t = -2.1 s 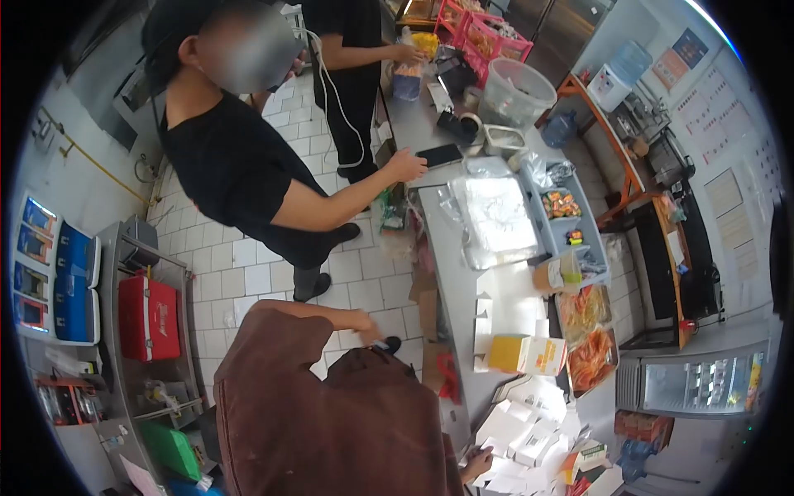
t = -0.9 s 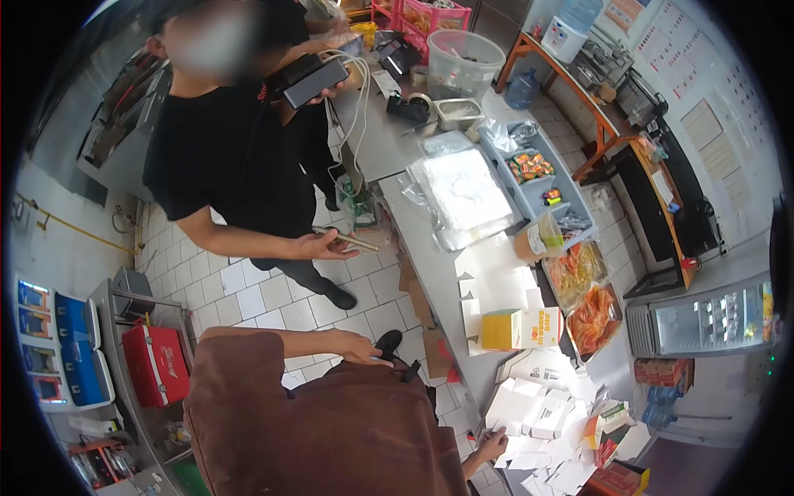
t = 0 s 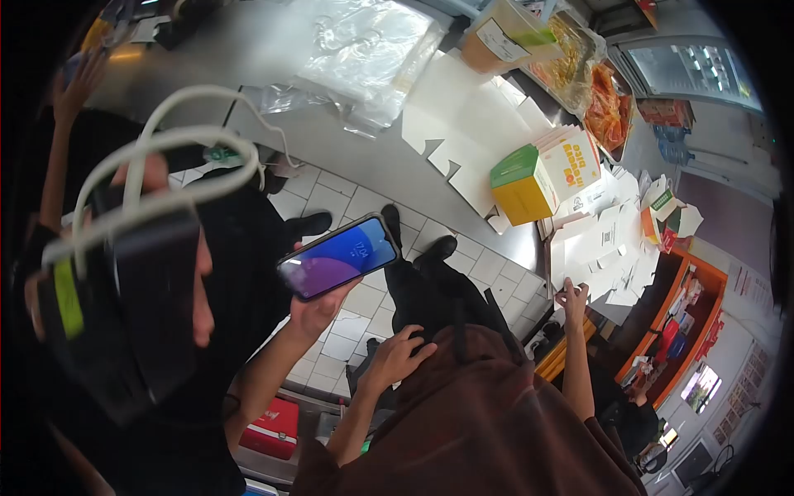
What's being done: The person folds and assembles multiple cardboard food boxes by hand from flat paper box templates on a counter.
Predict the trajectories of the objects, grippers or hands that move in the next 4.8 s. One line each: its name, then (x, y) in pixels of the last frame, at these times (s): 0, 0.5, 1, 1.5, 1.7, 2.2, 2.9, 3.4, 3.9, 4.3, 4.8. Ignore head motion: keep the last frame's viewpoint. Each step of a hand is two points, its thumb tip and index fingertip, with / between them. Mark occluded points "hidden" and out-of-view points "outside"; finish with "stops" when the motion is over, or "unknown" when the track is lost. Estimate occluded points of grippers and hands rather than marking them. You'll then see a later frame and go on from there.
printed cardboard food box template: (586, 246) (586, 246) (586, 246) (586, 246) (586, 246) (578, 246) (650, 270) (569, 336) (552, 318) (554, 328) (571, 327)
left hand: (432, 346)/(421, 341) (424, 311)/(420, 313) (426, 312)/(424, 310) (424, 309)/(425, 306) (424, 307)/(425, 303) (428, 290)/(421, 288) (587, 300)/(589, 266) (588, 323)/(593, 316) (574, 320)/(576, 311) (588, 337)/(593, 333) (606, 338)/(615, 320)
right hand: (569, 277)/(576, 282) (568, 273)/(573, 282) (569, 272)/(571, 282) (569, 271)/(570, 282) (569, 270)/(570, 282) (565, 266)/(596, 264) (644, 301)/(647, 293) (602, 330)/(614, 313) (591, 318)/(588, 301) (583, 323)/(578, 307) (612, 328)/(625, 318)

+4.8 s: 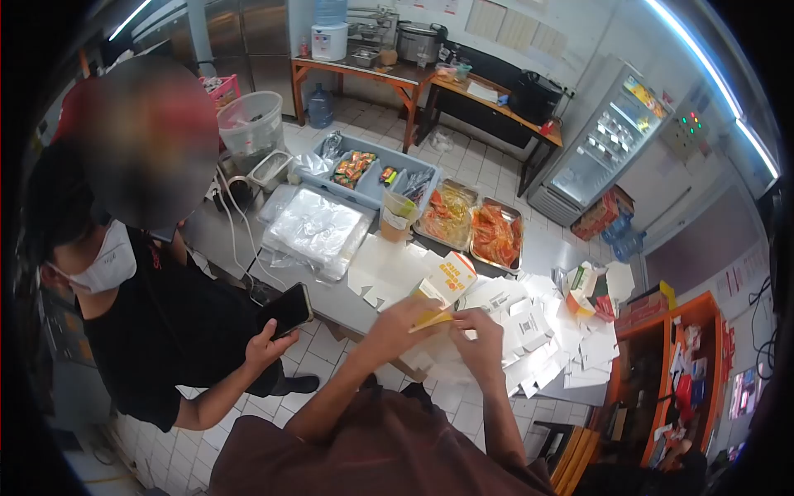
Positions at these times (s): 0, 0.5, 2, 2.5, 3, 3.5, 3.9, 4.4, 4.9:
printed cardboard food box template: (434, 345) (415, 346) (429, 323) (448, 357) (421, 318) (468, 352) (477, 348) (428, 318) (370, 301)
left hand: (437, 324)/(434, 309) (426, 321)/(425, 317) (415, 310)/(416, 289) (429, 337)/(432, 323) (402, 317)/(408, 308) (420, 311)/(424, 308) (432, 322)/(433, 314) (402, 299)/(390, 293) (435, 309)/(425, 293)
right hand: (455, 328)/(459, 317) (445, 321)/(442, 313) (422, 320)/(442, 297) (440, 331)/(444, 327) (423, 330)/(428, 301) (439, 315)/(438, 312) (444, 325)/(443, 321) (460, 325)/(494, 314) (424, 318)/(420, 295)

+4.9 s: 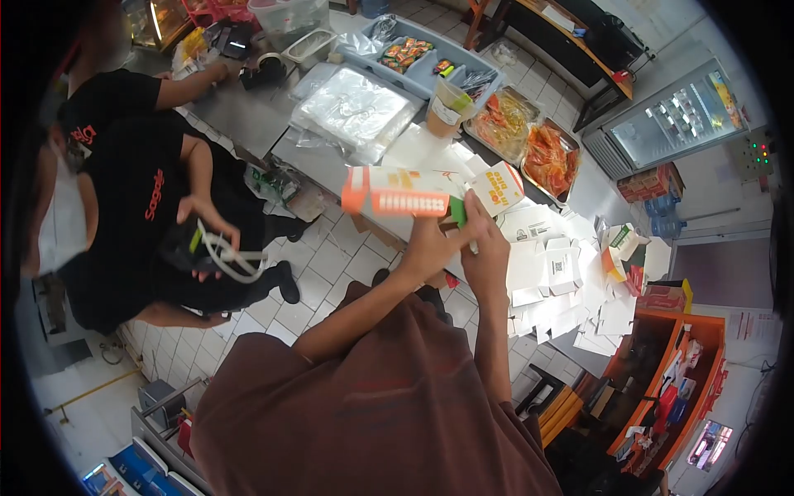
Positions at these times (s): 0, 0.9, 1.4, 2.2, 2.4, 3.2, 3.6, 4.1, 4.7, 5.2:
printed cardboard food box template: (403, 195) (425, 228) (503, 220) (486, 223) (496, 244) (481, 293) (482, 288) (484, 296) (501, 241) (543, 257)
left hand: (481, 222)/(472, 199) (460, 224)/(460, 206) (507, 215)/(515, 213) (482, 213)/(473, 199) (485, 218)/(482, 188) (488, 262)/(496, 244) (475, 265)/(478, 245) (488, 262)/(490, 237) (456, 221)/(445, 220) (484, 249)/(487, 229)
right hand: (463, 228)/(465, 200) (498, 237)/(495, 230) (524, 242)/(537, 237) (511, 231)/(521, 222) (524, 244)/(533, 234) (504, 255)/(505, 246) (498, 264)/(497, 255) (492, 281)/(495, 272) (490, 266)/(499, 242) (519, 259)/(526, 253)

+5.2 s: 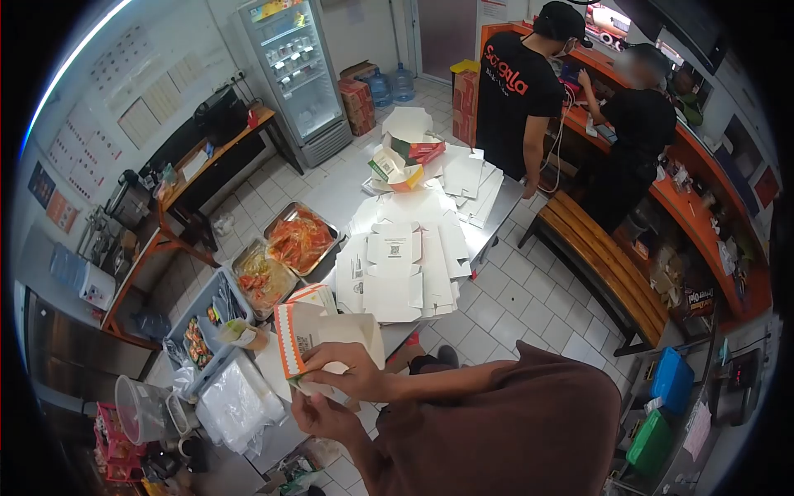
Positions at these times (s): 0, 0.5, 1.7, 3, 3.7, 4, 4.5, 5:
printed cardboard food box template: (323, 341) (314, 348) (352, 408) (307, 337) (316, 306) (308, 336) (320, 319) (316, 320)
printed cardboard food box template: (393, 269) (393, 269) (393, 269) (393, 269) (393, 269) (393, 269) (393, 273) (356, 333)
stack of folded yellow-green food boxes: (313, 300) (313, 300) (313, 300) (313, 300) (324, 332) (328, 355) (340, 337) (324, 341)
left hand: (307, 396)/(299, 382) (297, 381)/(289, 372) (317, 399)/(327, 397) (319, 367)/(302, 355) (319, 319)/(311, 322) (321, 347)/(308, 353) (324, 335)/(307, 341) (345, 348)/(340, 339)
right hand: (311, 376)/(306, 371) (312, 392)/(293, 374) (330, 375)/(330, 375) (332, 367)/(327, 328) (319, 320)/(331, 325) (333, 350)/(334, 335) (402, 316)/(393, 294) (381, 390)/(361, 373)

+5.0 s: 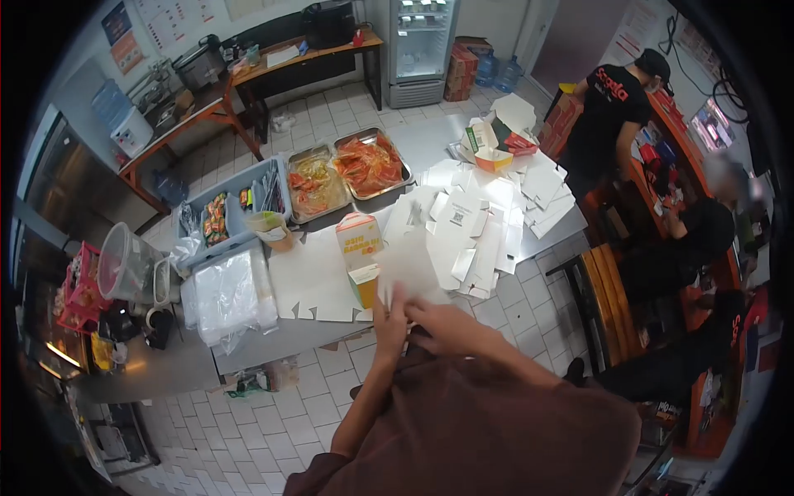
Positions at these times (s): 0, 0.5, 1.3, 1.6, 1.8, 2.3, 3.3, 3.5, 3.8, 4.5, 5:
printed cardboard food box template: (409, 275) (420, 347) (405, 342) (401, 312) (398, 319) (387, 335) (385, 316) (378, 318) (384, 318) (348, 277) (416, 255)
left hand: (397, 285)/(390, 274) (406, 337)/(408, 331) (392, 320)/(382, 314) (368, 316)/(357, 303) (357, 298)/(351, 293) (356, 301)/(357, 299) (346, 306)/(340, 303) (339, 307)/(331, 292) (361, 316)/(336, 288) (317, 306)/(314, 301) (362, 300)/(358, 292)
right hand: (412, 342)/(401, 317) (415, 311)/(415, 304) (403, 331)/(397, 322) (424, 278)/(422, 263) (421, 289)/(406, 276) (402, 312)/(390, 306) (393, 297)/(394, 262) (374, 301)/(380, 269) (389, 300)/(392, 293) (384, 327)/(381, 308) (382, 270)/(380, 257)

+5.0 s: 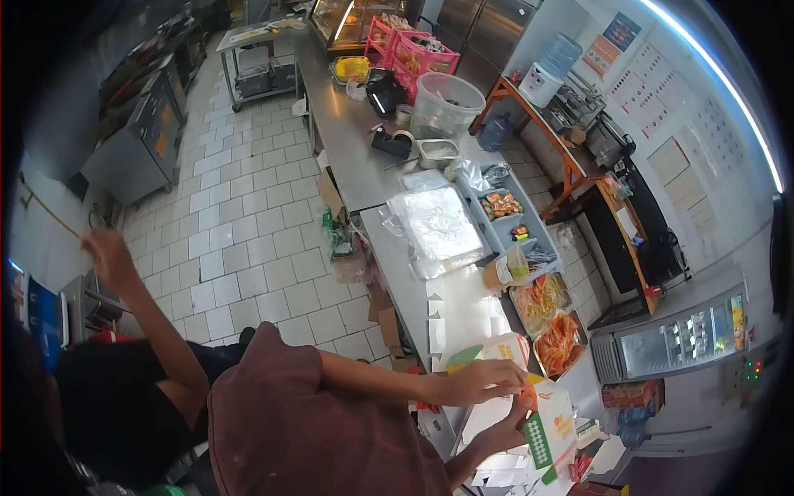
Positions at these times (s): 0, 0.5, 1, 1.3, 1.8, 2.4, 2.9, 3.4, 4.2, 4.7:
printed cardboard food box template: (540, 422) (519, 435) (518, 434) (500, 415) (481, 356) (460, 346) (460, 351) (460, 345) (488, 422) (503, 382)
left hand: (512, 392)/(515, 387) (526, 385)/(526, 383) (509, 399)/(516, 394) (507, 370)/(510, 359) (467, 365)/(470, 343) (468, 368)/(473, 357) (481, 373)/(483, 363) (475, 373)/(478, 357) (437, 417)/(458, 400) (486, 370)/(489, 366)
right hand: (532, 401)/(535, 395) (530, 400)/(537, 398) (528, 405)/(542, 406) (525, 408)/(544, 411) (489, 382)/(516, 376) (485, 382)/(487, 380) (489, 380)/(492, 377) (488, 388)/(492, 382) (490, 412)/(510, 406) (505, 407)/(513, 395)

